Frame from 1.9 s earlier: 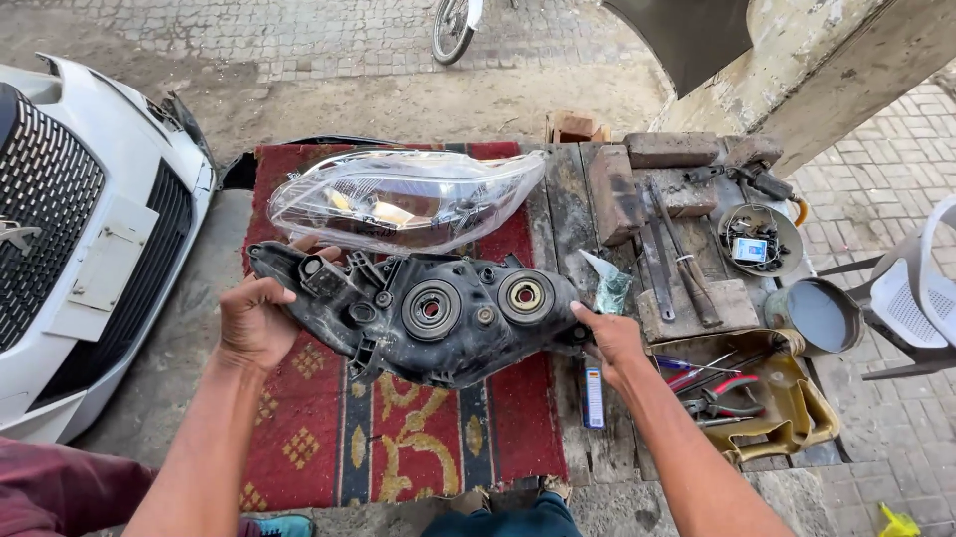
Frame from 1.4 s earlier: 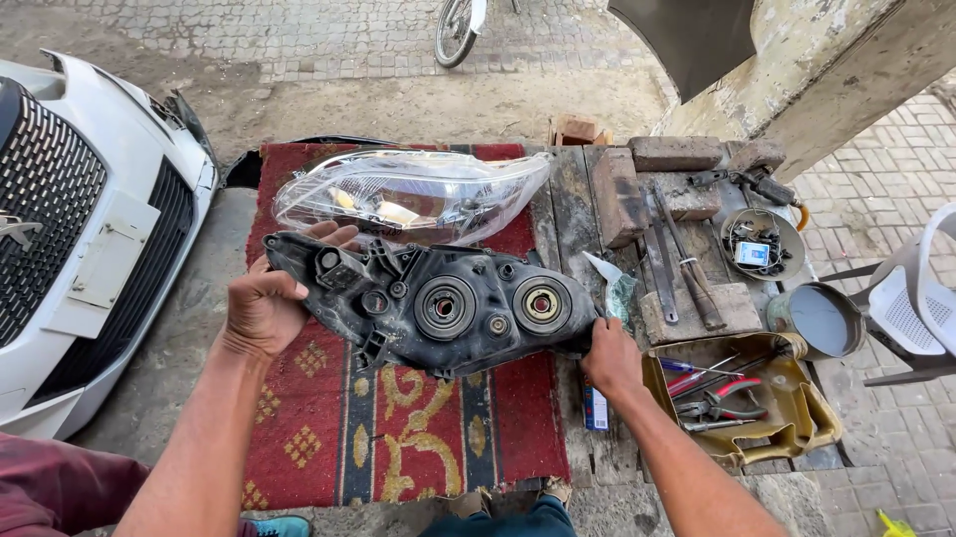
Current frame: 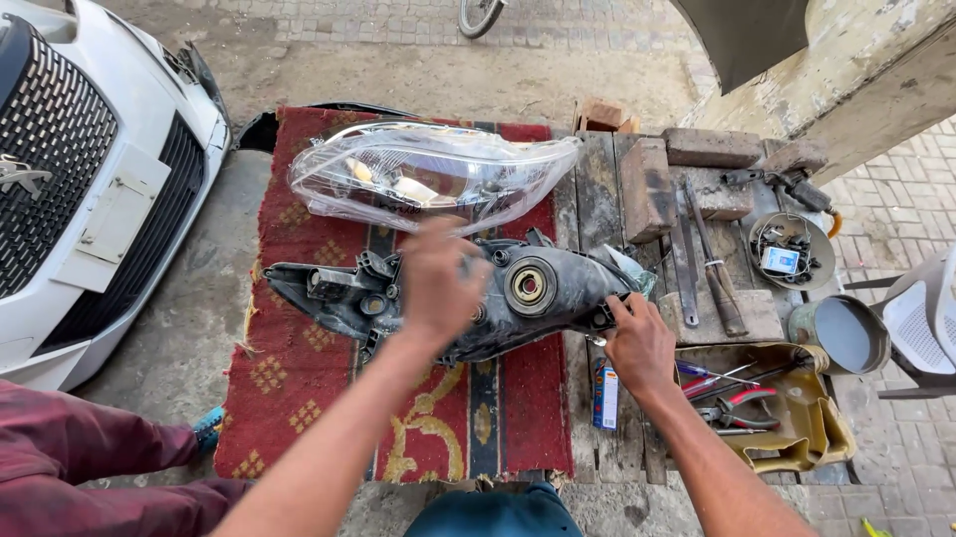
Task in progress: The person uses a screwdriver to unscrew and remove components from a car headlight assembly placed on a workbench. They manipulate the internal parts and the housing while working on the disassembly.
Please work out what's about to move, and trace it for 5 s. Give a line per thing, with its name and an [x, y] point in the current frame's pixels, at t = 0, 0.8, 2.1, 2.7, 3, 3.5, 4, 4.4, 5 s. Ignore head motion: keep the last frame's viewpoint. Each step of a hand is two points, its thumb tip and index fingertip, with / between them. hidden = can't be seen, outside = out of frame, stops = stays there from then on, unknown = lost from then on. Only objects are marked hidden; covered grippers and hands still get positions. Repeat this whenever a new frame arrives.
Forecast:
black headlight housing: [456, 303] [456, 295] [466, 315] [493, 312] [508, 321] [515, 326] [509, 324] [493, 325] [494, 329]
red-handled screwdriver: [711, 382] [711, 382] [711, 382] [711, 382] [718, 382] [730, 383] [743, 384] [682, 315] [542, 305]
left hand: [479, 257]/[479, 254] [580, 327]/[546, 296] [482, 276]/[482, 248] [507, 272]/[488, 241] [516, 273]/[496, 241] [523, 285]/[499, 248] [521, 283]/[499, 246] [508, 289]/[487, 247] [516, 292]/[494, 253]
right hand: [612, 323]/[613, 303] [606, 345]/[612, 311] [561, 327]/[542, 267] [623, 327]/[629, 303] [692, 347]/[694, 348] [687, 375]/[708, 375] [698, 378]/[699, 379] [676, 331]/[697, 313] [532, 316]/[530, 298]

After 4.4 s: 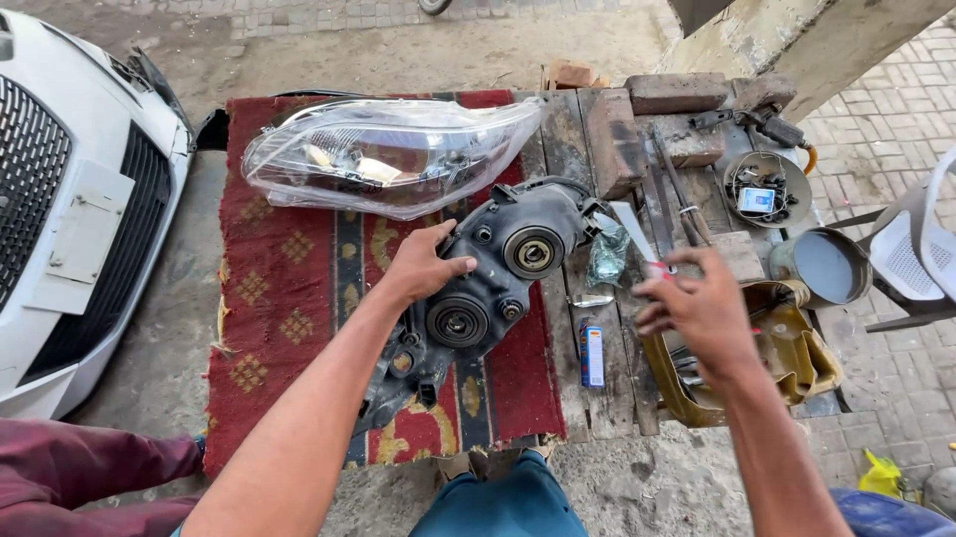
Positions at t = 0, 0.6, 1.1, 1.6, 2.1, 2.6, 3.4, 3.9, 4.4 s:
black headlight housing: [468, 298] [469, 302] [473, 303] [475, 301] [478, 307] [486, 305] stops
red-handled screwdriver: [651, 263] [508, 269] [505, 271] [510, 276] [505, 273] [516, 278] [521, 275] stops
left hand: [478, 259]/[454, 220] [486, 261]/[461, 225] [495, 264]/[466, 227] [495, 265]/[464, 228] [495, 266]/[462, 230] [507, 272]/[476, 233] [515, 275]/[483, 234] stops
right hand: [646, 278]/[667, 258] [500, 282]/[497, 264] [501, 280]/[496, 264] [503, 283]/[500, 268] [510, 278]/[508, 273] [513, 287]/[511, 285] [521, 278]/[529, 267] [521, 292]/[514, 287] [526, 283]/[522, 283]

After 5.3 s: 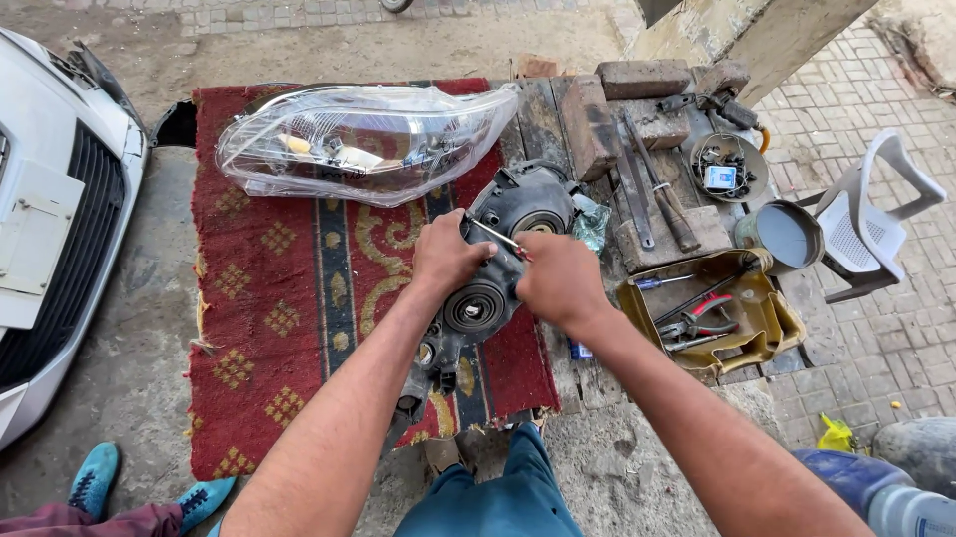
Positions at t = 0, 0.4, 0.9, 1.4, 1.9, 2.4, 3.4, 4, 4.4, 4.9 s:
right hand: [526, 266]/[513, 249] [515, 266]/[509, 256] [521, 254]/[513, 245] [520, 259]/[523, 235] [521, 261]/[513, 264] [526, 255]/[523, 259] [528, 267]/[522, 245] [537, 247]/[523, 264] [529, 250]/[516, 271] [527, 261]/[512, 272]

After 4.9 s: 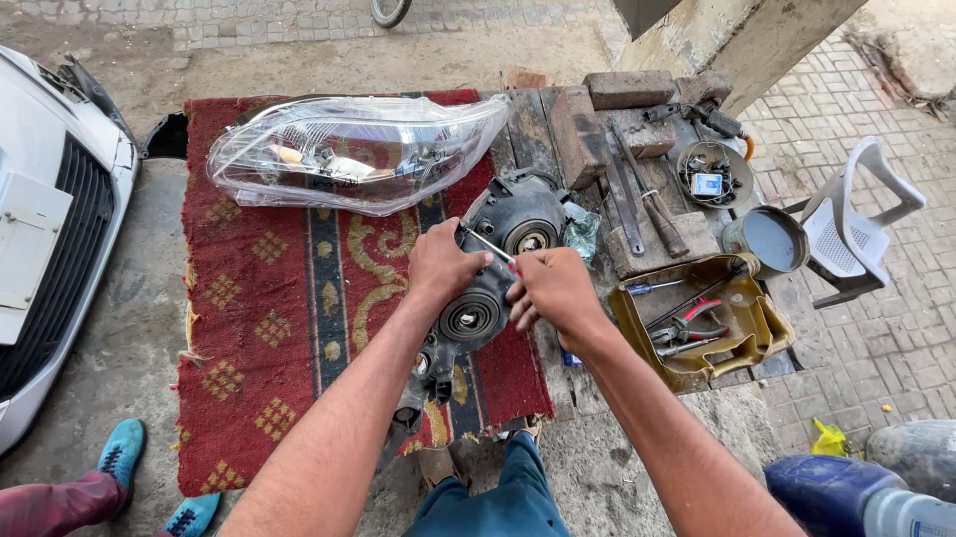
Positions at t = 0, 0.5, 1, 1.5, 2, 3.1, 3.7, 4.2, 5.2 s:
black headlight housing: [475, 295] [476, 295] [477, 296] [477, 292] [471, 287] [472, 287] [469, 286] [463, 285] [471, 276]
red-handled screwdriver: [509, 260] [509, 256] [507, 261] [502, 255] [512, 259] [598, 266] [605, 247] [633, 230] [579, 251]
left hand: [496, 258]/[459, 219] [498, 256]/[461, 220] [498, 257]/[461, 220] [494, 254]/[456, 220] [489, 249]/[452, 217] [484, 245]/[448, 217] [475, 249]/[439, 221] [460, 243]/[422, 220] [471, 234]/[433, 215]
right hand: [519, 266]/[503, 278] [519, 275]/[500, 252] [513, 263]/[510, 266] [509, 261]/[497, 261] [512, 269]/[513, 267] [576, 275]/[579, 274] [590, 250]/[593, 251] [618, 233]/[619, 232] [571, 261]/[567, 259]

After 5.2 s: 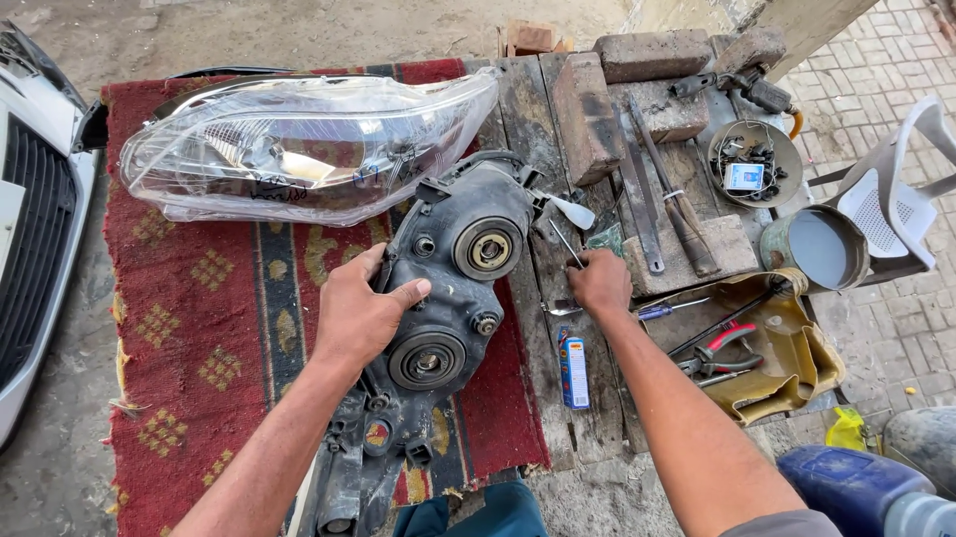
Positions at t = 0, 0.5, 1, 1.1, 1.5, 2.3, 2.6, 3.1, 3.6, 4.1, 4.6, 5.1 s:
black headlight housing: [433, 328] [424, 343] [417, 346] [415, 351] [413, 350] [420, 347] [417, 358] [412, 365] [420, 347] [411, 363] [399, 361] [428, 355]
red-handled screwdriver: [578, 261] [585, 278] [472, 352] [469, 365] [470, 367] [403, 436] [395, 452] [395, 453] [379, 461] [384, 459] [380, 435] [412, 429]
left hand: [430, 278]/[386, 246] [422, 283]/[381, 247] [406, 334]/[379, 251] [398, 334]/[374, 253] [397, 330]/[374, 250] [382, 305]/[385, 272] [383, 320]/[385, 282] [378, 329]/[382, 288] [357, 351]/[367, 318] [361, 437]/[345, 332] [381, 434]/[358, 325] [392, 429]/[375, 324]
right hand: [568, 273]/[564, 270] [576, 297]/[572, 281] [457, 371]/[463, 343] [455, 380]/[461, 354] [455, 391]/[465, 363] [393, 449]/[397, 429] [387, 465]/[391, 446] [392, 464]/[393, 449] [382, 477]/[385, 466] [385, 469]/[392, 456] [367, 464]/[379, 418] [405, 452]/[411, 422]

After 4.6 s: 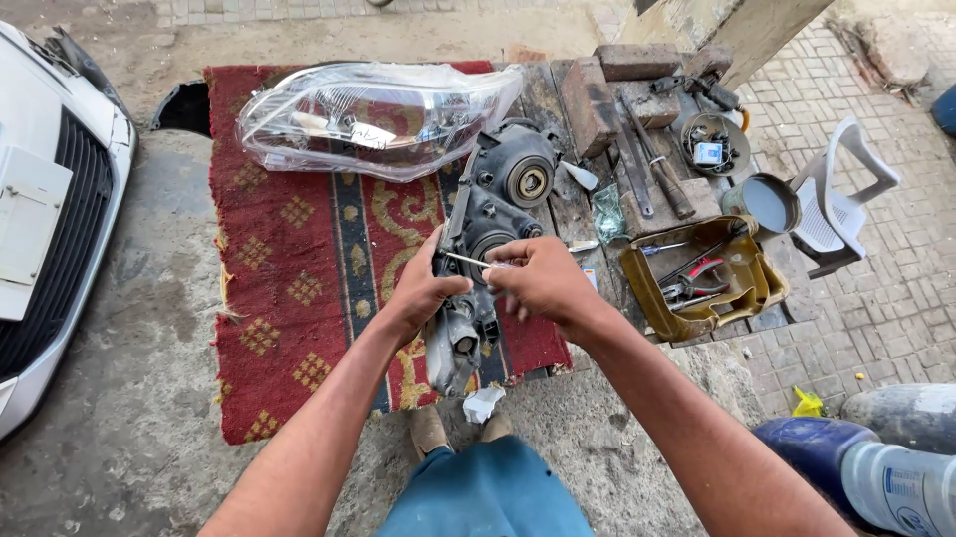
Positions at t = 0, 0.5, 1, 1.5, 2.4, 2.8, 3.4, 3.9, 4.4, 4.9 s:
black headlight housing: [485, 243] [505, 241] [498, 246] [495, 243] [491, 243] [492, 243] [495, 243] [497, 242] stops
red-handled screwdriver: [491, 265] [508, 270] [499, 266] [508, 276] [506, 274] [506, 276] [509, 260] [511, 268] [504, 258] [522, 261]
left hand: [478, 287]/[450, 225] [485, 284]/[462, 225] [485, 276]/[468, 215] [486, 265]/[465, 220] [482, 249]/[461, 217] [482, 248]/[460, 217] [482, 252]/[467, 219] stops
right hand: [489, 277]/[485, 263] [507, 278]/[503, 272] [527, 291]/[510, 276] [506, 293]/[493, 266] [501, 288]/[493, 265] [501, 287]/[492, 266] [510, 284]/[499, 261] [505, 276]/[500, 267] [522, 278]/[514, 273] [535, 285]/[536, 279]

